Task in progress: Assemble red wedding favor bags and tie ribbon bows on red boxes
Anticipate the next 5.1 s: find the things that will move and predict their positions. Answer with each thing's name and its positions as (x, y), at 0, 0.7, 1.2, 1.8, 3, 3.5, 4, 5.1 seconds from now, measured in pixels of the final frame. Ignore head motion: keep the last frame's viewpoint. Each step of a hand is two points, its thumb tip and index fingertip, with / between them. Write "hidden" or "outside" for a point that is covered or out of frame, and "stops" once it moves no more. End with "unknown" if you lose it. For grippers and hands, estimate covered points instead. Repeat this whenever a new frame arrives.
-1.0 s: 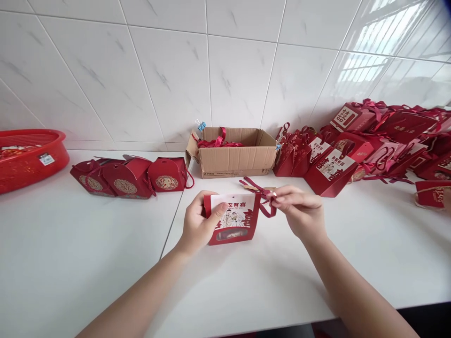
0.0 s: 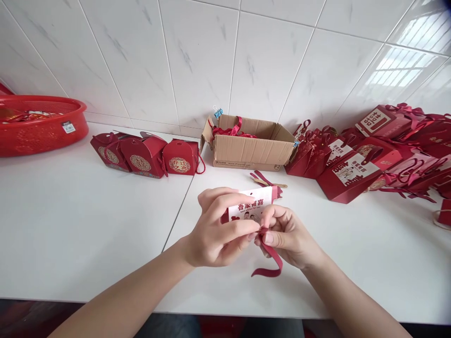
red favor bag with white illustrated flap: (248, 208) (250, 210) (250, 212) (249, 208) (252, 216) (253, 217) (256, 220) (250, 227)
dark red handle strap with gold fastener: (275, 257) (250, 243) (248, 260) (252, 256) (260, 211) (256, 214) (255, 224) (223, 202)
left hand: (247, 227)/(255, 231) (247, 223)/(251, 225) (244, 225)/(254, 228) (246, 222)/(249, 229) (246, 206)/(248, 204) (250, 209)/(250, 208) (253, 218)/(255, 214) (218, 184)/(207, 161)
right hand: (263, 240)/(266, 230) (256, 235)/(253, 233) (263, 233)/(256, 239) (265, 239)/(257, 225) (263, 210)/(264, 208) (264, 209)/(265, 209) (267, 211)/(281, 208) (257, 246)/(269, 256)

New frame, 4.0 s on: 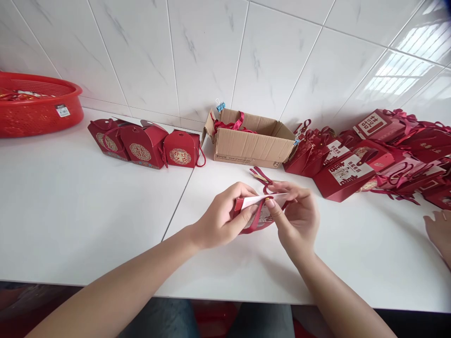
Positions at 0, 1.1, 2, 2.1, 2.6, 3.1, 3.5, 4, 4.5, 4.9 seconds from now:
red favor bag with white illustrated flap: (258, 210) (259, 217) (268, 215) (267, 216) (267, 217) (268, 216) (266, 218) (264, 216) (266, 215) (267, 212)
dark red handle strap with gold fastener: (257, 214) (227, 190) (241, 223) (240, 222) (243, 212) (244, 227) (250, 217) (248, 220) (247, 217) (248, 195)
left hand: (256, 208)/(257, 204) (225, 172)/(215, 150) (258, 226)/(260, 227) (257, 223)/(261, 224) (258, 213)/(258, 218) (255, 227)/(258, 232) (247, 221)/(258, 219) (254, 227)/(257, 222) (255, 225)/(262, 225) (256, 213)/(260, 185)
right hand: (269, 202)/(283, 199) (260, 234)/(273, 242) (256, 237)/(272, 243) (258, 236)/(273, 241) (259, 235)/(274, 238) (260, 234)/(274, 238) (262, 222)/(270, 210) (263, 227)/(268, 224) (263, 228)/(268, 227) (271, 209)/(274, 210)

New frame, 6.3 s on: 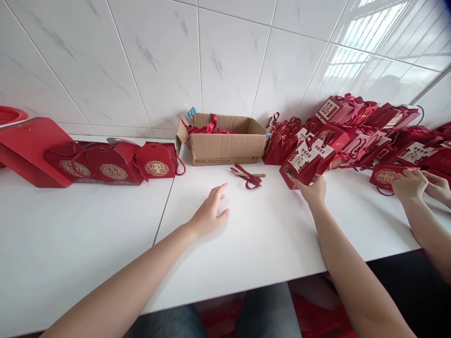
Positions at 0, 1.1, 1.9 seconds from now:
red favor bag with white illustrated flap: (307, 161) (297, 158) (297, 158)
right hand: (292, 179)/(309, 173) (296, 181)/(298, 179) (296, 182)/(300, 178)

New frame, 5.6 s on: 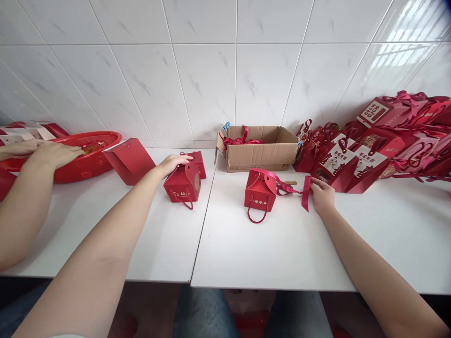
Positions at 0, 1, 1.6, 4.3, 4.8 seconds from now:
red favor bag with unfastened flap: (131, 161) hidden (231, 125) (235, 152) (235, 152)
long crimson satin ribbon: (296, 191) (297, 190) (298, 190) hidden (313, 188)
right hand: (309, 185)/(309, 178) (308, 185)/(307, 178) (308, 184)/(306, 177) outside (288, 160)/(294, 168)

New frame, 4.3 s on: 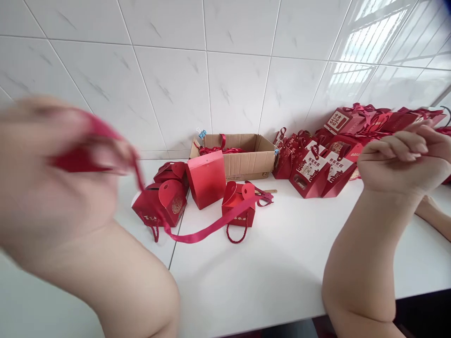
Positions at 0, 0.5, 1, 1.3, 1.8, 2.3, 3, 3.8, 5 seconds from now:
right hand: (418, 127)/(434, 134) (261, 179)/(270, 186) (272, 192)/(284, 195) (277, 190)/(295, 193) (274, 187)/(295, 191) (266, 178)/(286, 182) (268, 177)/(270, 188) (265, 180)/(267, 190) (264, 181)/(264, 191)

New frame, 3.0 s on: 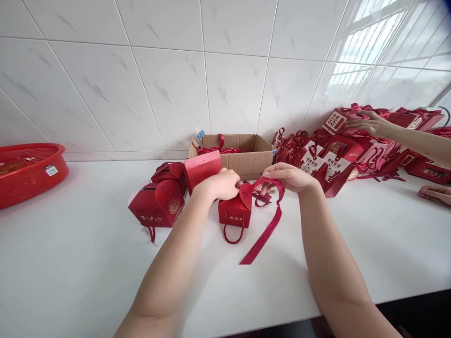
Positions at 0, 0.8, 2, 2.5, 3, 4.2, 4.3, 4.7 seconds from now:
left hand: (239, 193)/(238, 193) (240, 191)/(242, 190) (247, 190)/(250, 188) (247, 191)/(250, 190) (245, 190)/(246, 190) (241, 188)/(243, 188) unknown
right hand: (264, 177)/(266, 188) (261, 180)/(263, 190) (259, 181)/(259, 191) (260, 180)/(268, 187) (261, 191)/(268, 196) (263, 181)/(266, 189) (262, 178)/(271, 187) (255, 176)/(259, 182)

